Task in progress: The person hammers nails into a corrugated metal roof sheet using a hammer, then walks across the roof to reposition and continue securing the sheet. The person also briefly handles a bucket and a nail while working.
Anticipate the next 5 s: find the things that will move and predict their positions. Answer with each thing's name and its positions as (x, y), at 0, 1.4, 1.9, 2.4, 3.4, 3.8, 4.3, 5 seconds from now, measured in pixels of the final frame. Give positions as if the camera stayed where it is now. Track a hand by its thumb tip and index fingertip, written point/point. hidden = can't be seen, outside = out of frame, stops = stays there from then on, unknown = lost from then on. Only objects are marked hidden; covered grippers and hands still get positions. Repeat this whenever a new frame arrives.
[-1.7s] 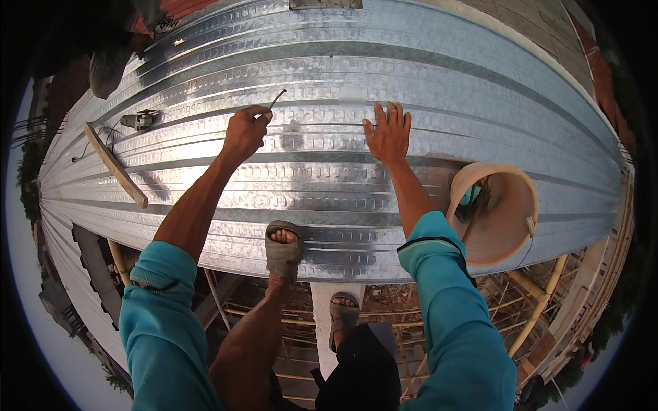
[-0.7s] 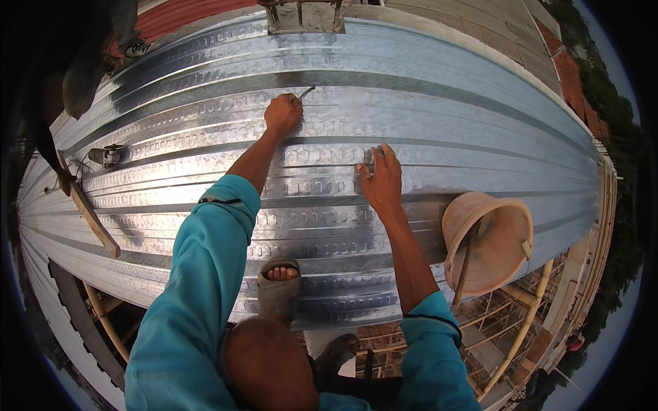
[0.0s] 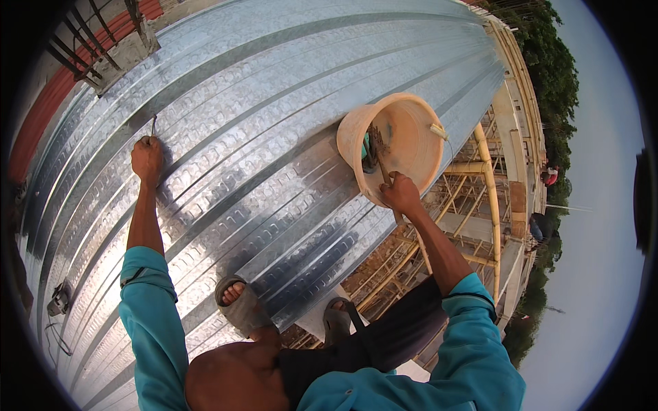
wooden-handled hammer: (382, 170) (184, 106) (180, 73) (175, 111) (183, 79) (179, 105) (238, 93) (184, 101)
long metal nail: (153, 126) (161, 125) (163, 131) (163, 131) (168, 133) (165, 129) (158, 133) (160, 133)
left hand: (153, 135)/(154, 140) (165, 136)/(168, 143) (165, 135)/(169, 143) (165, 134)/(170, 143) (169, 134)/(173, 144) (170, 135)/(174, 144) (157, 141)/(164, 144) (159, 137)/(162, 143)
right hand: (386, 187)/(393, 185) (210, 111)/(226, 108) (198, 100)/(214, 97) (199, 108)/(214, 100) (188, 108)/(207, 104) (193, 113)/(215, 106) (249, 115)/(262, 131) (208, 106)/(220, 98)

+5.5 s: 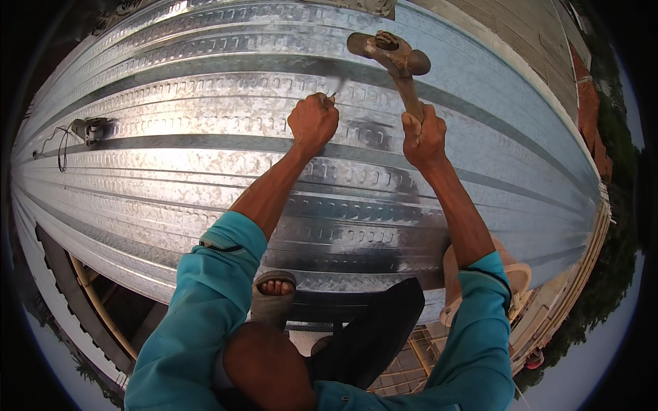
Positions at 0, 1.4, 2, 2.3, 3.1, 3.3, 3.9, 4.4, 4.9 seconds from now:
wooden-handled hammer: (406, 90) (375, 91) (426, 132) (417, 96) (379, 99) (375, 91) (436, 153) (423, 160) (426, 160)
long metal nail: (332, 97) (338, 88) (337, 88) (338, 88) (338, 91) (339, 88) (326, 141) (194, 262) (208, 262)
left hand: (330, 101)/(326, 107) (331, 100)/(328, 105) (331, 100)/(328, 106) (332, 99)/(329, 105) (334, 99)/(328, 108) (334, 100)/(329, 108) (323, 160)/(322, 171) (198, 273)/(198, 269) (207, 275)/(205, 269)
right hand: (390, 113)/(404, 118) (388, 116)/(409, 126) (419, 161)/(421, 177) (407, 126)/(417, 134) (386, 118)/(406, 129) (387, 118)/(405, 127) (419, 182)/(427, 190) (410, 186)/(419, 191) (411, 181)/(423, 187)

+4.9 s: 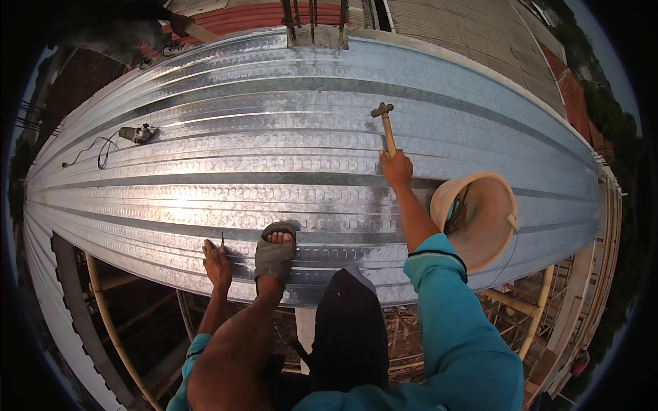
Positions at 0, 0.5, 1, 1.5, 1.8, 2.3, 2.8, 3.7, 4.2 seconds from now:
wooden-handled hammer: (389, 135) (389, 134) (392, 135) (392, 134) (393, 134) (393, 133) (394, 132) (395, 132) (387, 174)
right hand: (381, 152)/(394, 158) (381, 150)/(394, 156) (383, 152)/(396, 158) (383, 153)/(396, 160) (383, 152)/(397, 160) (383, 152)/(397, 158) (383, 151)/(397, 158) (386, 150)/(397, 156) (372, 183)/(378, 193)

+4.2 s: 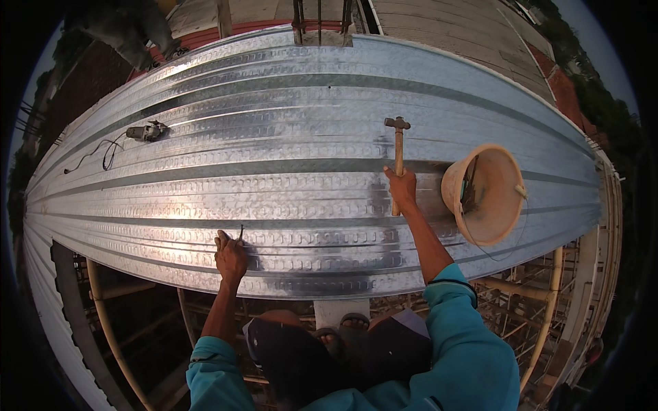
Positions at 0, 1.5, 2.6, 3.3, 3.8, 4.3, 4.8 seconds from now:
wooden-handled hammer: (399, 159) hidden hidden hidden hidden hidden (509, 239)
long metal nail: (242, 233) hidden hidden hidden hidden hidden (307, 210)
left hand: (240, 243)/(236, 244) (218, 279)/(226, 272) (220, 280)/(229, 276) (222, 282)/(230, 276) (217, 292)/(223, 282) (195, 307)/(196, 307) (319, 208)/(314, 209)
right hand: (385, 168)/(391, 178) (442, 279)/(441, 277) (435, 279)/(436, 277) (432, 283)/(434, 282) (432, 286)/(433, 284) (452, 301)/(448, 302) (514, 259)/(514, 261)

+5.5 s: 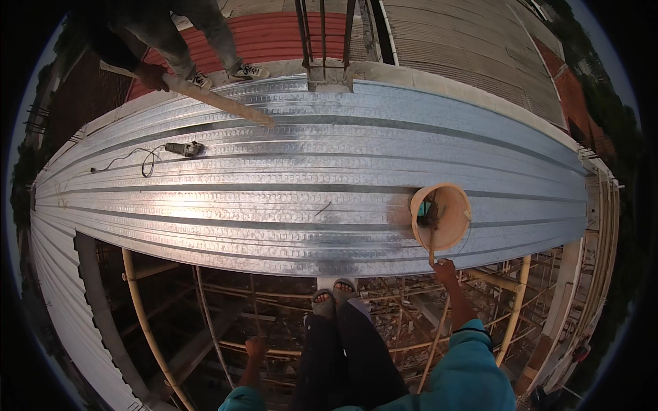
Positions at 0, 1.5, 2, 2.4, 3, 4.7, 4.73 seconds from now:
left hand: (265, 341)/(261, 341) (243, 366)/(248, 370) (237, 373)/(242, 370) (231, 375)/(236, 370) (229, 375)/(235, 371) (268, 399)/(271, 402) (268, 398)/(272, 399)
right hand: (434, 266)/(435, 267) (454, 322)/(454, 330) (463, 330)/(466, 336) (462, 318)/(465, 325) (457, 314)/(465, 319) (464, 309)/(470, 307) (465, 307)/(470, 305)

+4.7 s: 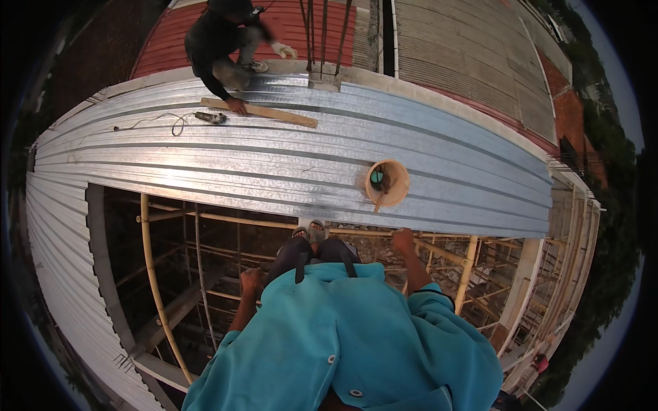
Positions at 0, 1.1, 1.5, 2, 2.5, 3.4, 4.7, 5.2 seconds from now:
left hand: (260, 268)/(262, 272) (325, 167)/(310, 153) (330, 158)/(312, 149) (334, 152)/(316, 145) (336, 147)/(318, 141) (332, 142)/(317, 135) (312, 215)/(313, 218) (117, 166)/(121, 175)
right hand: (392, 234)/(396, 235) (346, 112)/(347, 102) (342, 103)/(342, 95) (339, 101)/(340, 95) (309, 97)/(308, 90) outside outside (371, 10)/(376, 9)

